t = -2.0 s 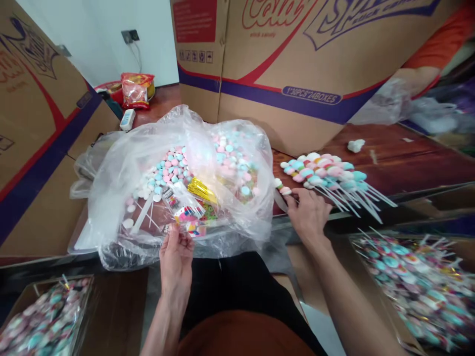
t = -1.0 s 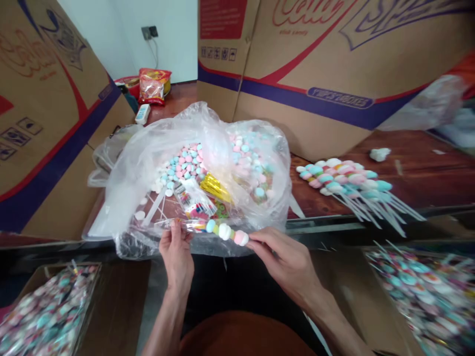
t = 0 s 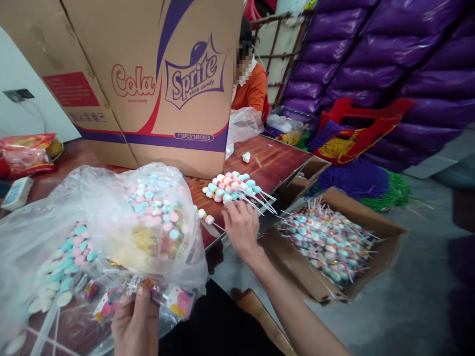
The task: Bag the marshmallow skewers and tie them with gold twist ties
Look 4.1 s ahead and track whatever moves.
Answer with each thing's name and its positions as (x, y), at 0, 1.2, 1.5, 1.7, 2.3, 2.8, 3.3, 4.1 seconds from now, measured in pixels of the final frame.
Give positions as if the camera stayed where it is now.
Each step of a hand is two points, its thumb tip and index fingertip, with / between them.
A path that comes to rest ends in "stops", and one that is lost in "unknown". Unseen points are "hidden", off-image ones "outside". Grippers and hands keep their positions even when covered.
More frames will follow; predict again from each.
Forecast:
marshmallow skewer: (219, 198) (137, 329) (139, 326) (136, 326) (129, 331) (127, 332) (122, 338) (116, 341)
clear printed candy bag: (157, 297) (75, 347) (83, 343) (92, 337) (88, 344) (85, 347) (88, 345) (92, 329)
left hand: (144, 282)/(143, 277) outside/(65, 344) (61, 348)/(77, 333) (74, 340)/(91, 328) (65, 352)/(82, 341) (74, 347)/(86, 338) (89, 340)/(98, 332) (86, 335)/(103, 317)
right hand: (225, 210)/(225, 211) (169, 325)/(164, 336) (167, 320)/(165, 334) (162, 324)/(160, 338) (155, 334)/(156, 350) (153, 334)/(153, 350) (152, 341)/outside outside

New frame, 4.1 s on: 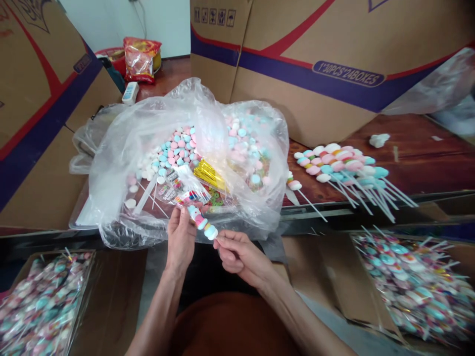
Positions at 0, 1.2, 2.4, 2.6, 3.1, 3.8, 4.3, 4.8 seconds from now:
clear printed candy bag: (187, 206) (188, 214) (188, 207) (187, 209) (188, 212) (186, 211) (182, 212) (180, 213)
left hand: (186, 206)/(192, 203) (193, 212)/(196, 211) (184, 209)/(199, 207) (190, 208)/(194, 204) (191, 209)/(198, 213) (186, 208)/(189, 213) (179, 205)/(187, 210) (175, 203)/(186, 209)
right hand: (214, 240)/(216, 249) (219, 241)/(208, 240) (215, 233)/(213, 243) (218, 232)/(218, 245) (221, 234)/(212, 237) (220, 229)/(222, 243) (221, 233)/(223, 246) (221, 233)/(220, 245)

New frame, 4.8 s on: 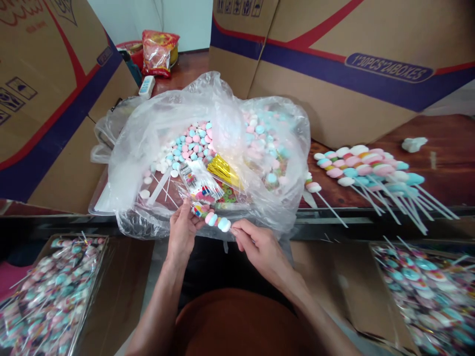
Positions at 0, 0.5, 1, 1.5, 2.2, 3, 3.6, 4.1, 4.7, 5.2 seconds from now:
marshmallow skewer: (212, 220) (216, 204) (193, 207) (195, 214) (230, 215) (219, 216) (217, 221) (214, 215) (210, 216) (210, 212)
clear printed candy bag: (194, 206) (191, 202) (198, 204) (198, 204) (195, 200) (201, 203) (206, 206) (207, 206) (205, 209) (208, 210)
left hand: (190, 196)/(199, 203) (184, 197)/(192, 199) (197, 207)/(202, 206) (197, 204)/(197, 204) (187, 197)/(190, 196) (200, 200)/(204, 199) (205, 203)/(206, 201) (212, 206)/(213, 207) (201, 200)/(206, 200) (210, 204)/(213, 207)
right hand: (235, 229)/(233, 240) (228, 223)/(223, 230) (210, 220)/(205, 230) (216, 223)/(212, 233) (252, 233)/(245, 234) (244, 233)/(232, 231) (234, 243)/(224, 247) (234, 236)/(221, 238) (228, 234)/(219, 236) (225, 231)/(215, 230)

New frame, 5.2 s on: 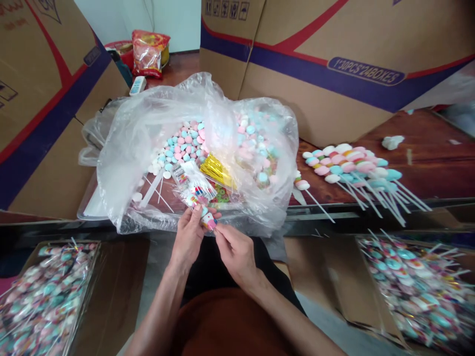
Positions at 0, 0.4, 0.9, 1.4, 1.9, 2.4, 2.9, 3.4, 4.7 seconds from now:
marshmallow skewer: (203, 213) (199, 208) (190, 205) (178, 199) (155, 194) (175, 188) (185, 184) (185, 182) (197, 188)
clear printed candy bag: (201, 211) (197, 207) (190, 205) (178, 199) (154, 193) (175, 186) (184, 182) (185, 180) (197, 185)
gold twist tie: hidden hidden hidden hidden hidden hidden (223, 166) (225, 161) (195, 209)
left hand: (203, 205)/(206, 208) (200, 206)/(205, 206) (204, 216)/(212, 212) (188, 208)/(195, 207) (173, 208)/(178, 212) (181, 206)/(183, 214) (189, 202)/(189, 208) (188, 198)/(184, 201) (193, 208)/(193, 214)
right hand: (218, 231)/(209, 231) (220, 240)/(219, 256) (206, 226)/(210, 244) (196, 224)/(202, 241) (178, 213)/(186, 232) (225, 171)/(224, 174) (229, 168)/(225, 168) (229, 163)/(225, 165) (198, 208)/(203, 213)

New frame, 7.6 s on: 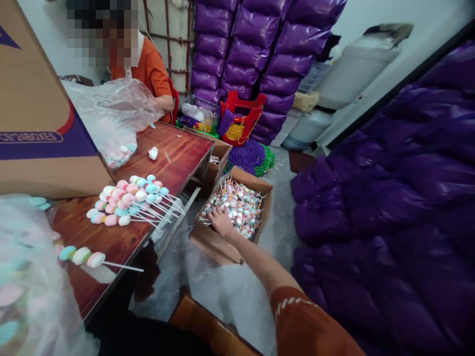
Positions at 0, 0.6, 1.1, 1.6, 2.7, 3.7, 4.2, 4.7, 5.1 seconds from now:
marshmallow skewer: (111, 220) (111, 220) (111, 220) (111, 220) (111, 220) (107, 228) outside outside outside
right hand: (215, 218)/(211, 213) (233, 215)/(233, 206) (149, 307)/(136, 300) unknown

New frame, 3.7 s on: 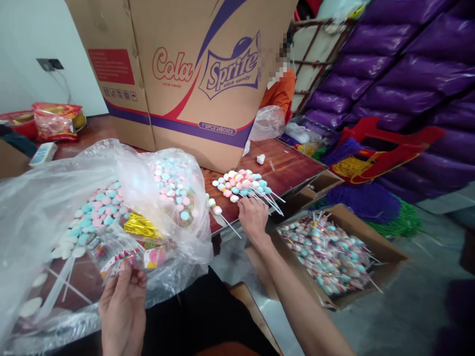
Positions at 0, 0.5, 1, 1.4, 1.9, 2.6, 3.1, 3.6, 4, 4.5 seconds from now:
clear printed candy bag: (135, 260) (124, 262) (123, 274) (126, 274) (118, 276) (82, 288) (78, 281) (95, 266) (99, 256) (125, 245)
marshmallow skewer: (227, 193) (175, 256) (156, 275) (147, 276) (125, 274) (91, 286) (89, 281) (104, 267) (109, 256) (131, 246)
gold twist tie: hidden hidden hidden hidden hidden hidden (135, 218) (135, 214) (97, 288) (123, 274)
left hand: (132, 257)/(127, 261) (118, 261)/(118, 267) (105, 274)/(113, 271) (107, 276)/(118, 271) (124, 274)/(129, 265) (101, 297)/(113, 286) (85, 299)/(89, 318) (97, 289)/(104, 298) (103, 280)/(99, 283) (115, 277)/(121, 277)
right hand: (244, 202)/(241, 205) (204, 261)/(198, 267) (185, 273)/(178, 283) (172, 279)/(164, 287) (162, 288)/(156, 295) (114, 289)/(121, 309) (139, 224)/(137, 226) (139, 213)/(138, 216) (110, 268)/(118, 261) (126, 272)/(131, 274)

